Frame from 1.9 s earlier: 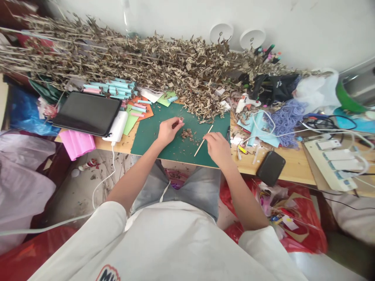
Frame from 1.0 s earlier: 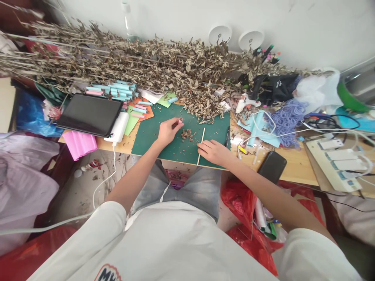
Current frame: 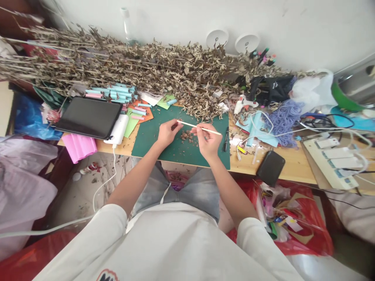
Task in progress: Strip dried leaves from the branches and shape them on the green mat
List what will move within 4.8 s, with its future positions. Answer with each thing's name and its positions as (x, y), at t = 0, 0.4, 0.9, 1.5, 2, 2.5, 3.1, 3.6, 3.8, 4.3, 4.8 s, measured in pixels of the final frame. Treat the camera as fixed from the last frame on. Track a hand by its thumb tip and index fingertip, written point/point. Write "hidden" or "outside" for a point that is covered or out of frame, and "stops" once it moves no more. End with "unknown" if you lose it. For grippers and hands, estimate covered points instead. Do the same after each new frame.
thin wooden stick: (199, 127) (203, 123) (179, 110) (182, 110) (190, 101) (186, 105) (183, 110) (198, 104) (199, 102) (197, 106) (183, 106)
right hand: (198, 128)/(196, 127) (202, 122)/(198, 123) (175, 110)/(178, 116) (178, 109)/(179, 116) (187, 97)/(183, 102) (181, 104)/(180, 110) (179, 108)/(179, 115) (196, 100)/(193, 107) (196, 99)/(192, 105) (195, 102)/(189, 106) (178, 106)/(177, 111)

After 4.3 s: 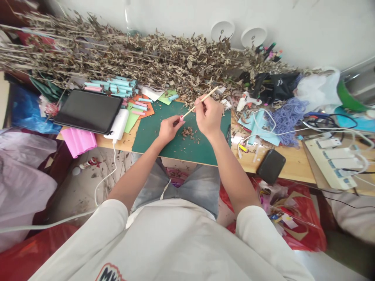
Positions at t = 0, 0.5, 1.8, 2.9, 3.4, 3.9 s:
thin wooden stick: (200, 102) (186, 102) (188, 104) (187, 103) (189, 104) (187, 106)
right hand: (198, 98)/(192, 102) (180, 102)/(179, 107) (183, 104)/(180, 110) (182, 106)/(179, 110) stops

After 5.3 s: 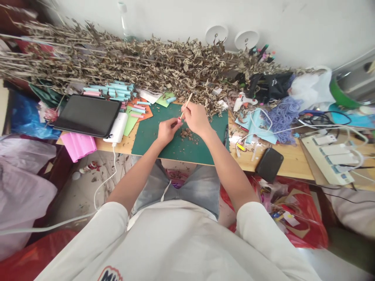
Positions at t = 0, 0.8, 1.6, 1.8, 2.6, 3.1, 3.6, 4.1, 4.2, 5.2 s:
thin wooden stick: (186, 105) (182, 106) (186, 105) (183, 105) (183, 106) (203, 134) (205, 136) hidden hidden hidden
right hand: (183, 108)/(179, 113) (181, 107)/(177, 112) (182, 106)/(180, 110) (181, 108)/(178, 111) (181, 108)/(178, 112) (203, 136)/(198, 134) (204, 130)/(199, 125) (190, 127)/(187, 128) (192, 124)/(189, 125) (194, 125)/(194, 125)

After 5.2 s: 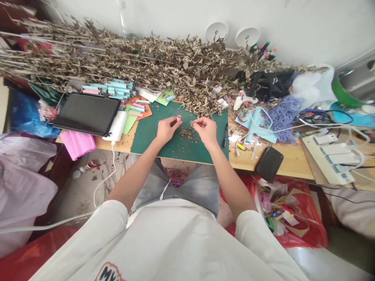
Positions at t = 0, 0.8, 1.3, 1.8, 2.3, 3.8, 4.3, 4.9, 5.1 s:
pinch of dried leaf bits: (192, 123) (192, 123) (179, 115) (179, 116) (179, 116) (179, 116) hidden hidden hidden
right hand: (194, 123)/(194, 124) (193, 123)/(193, 122) (181, 116)/(178, 116) (182, 117)/(178, 110) (181, 118)/(180, 109) (178, 117)/(181, 109) (180, 116)/(181, 114) (185, 120)/(179, 118) (185, 118)/(180, 117)

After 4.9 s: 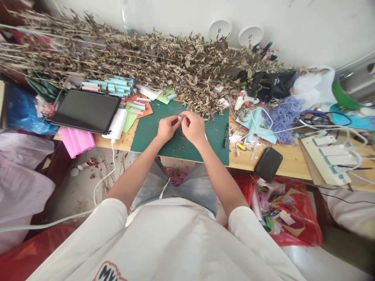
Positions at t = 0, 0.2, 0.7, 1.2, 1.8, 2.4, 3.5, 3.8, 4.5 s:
thin wooden stick: (204, 134) (204, 134) (204, 134) hidden hidden hidden hidden (204, 133) (217, 103)
small pink paper tube: (179, 119) (180, 118) (173, 113) (177, 116) (181, 118) (182, 122) stops
left hand: (181, 121)/(181, 122) (181, 120)/(181, 122) (175, 116)/(176, 116) (179, 119)/(180, 117) (184, 121)/(184, 119) stops
right hand: (185, 119)/(179, 117) (186, 117)/(180, 115) (178, 126)/(177, 124) (195, 125)/(191, 125) (192, 127)/(189, 127) (187, 116)/(184, 115) (185, 120)/(182, 120) (206, 129)/(207, 132) (203, 110)/(200, 103)

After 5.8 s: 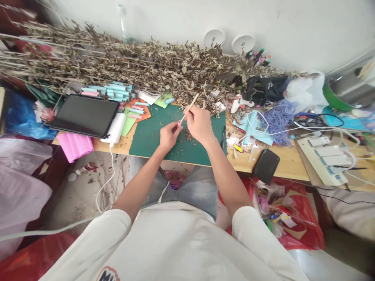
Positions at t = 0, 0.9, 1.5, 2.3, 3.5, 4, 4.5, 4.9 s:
thin wooden stick: (189, 108) (183, 109) (186, 108) (202, 142) (200, 146) stops
right hand: (185, 113)/(181, 117) (184, 113)/(180, 118) (182, 113)/(178, 118) (207, 145)/(200, 141) (191, 126)/(188, 128) (189, 126)/(186, 127) (191, 120)/(189, 118) (193, 125)/(192, 126)

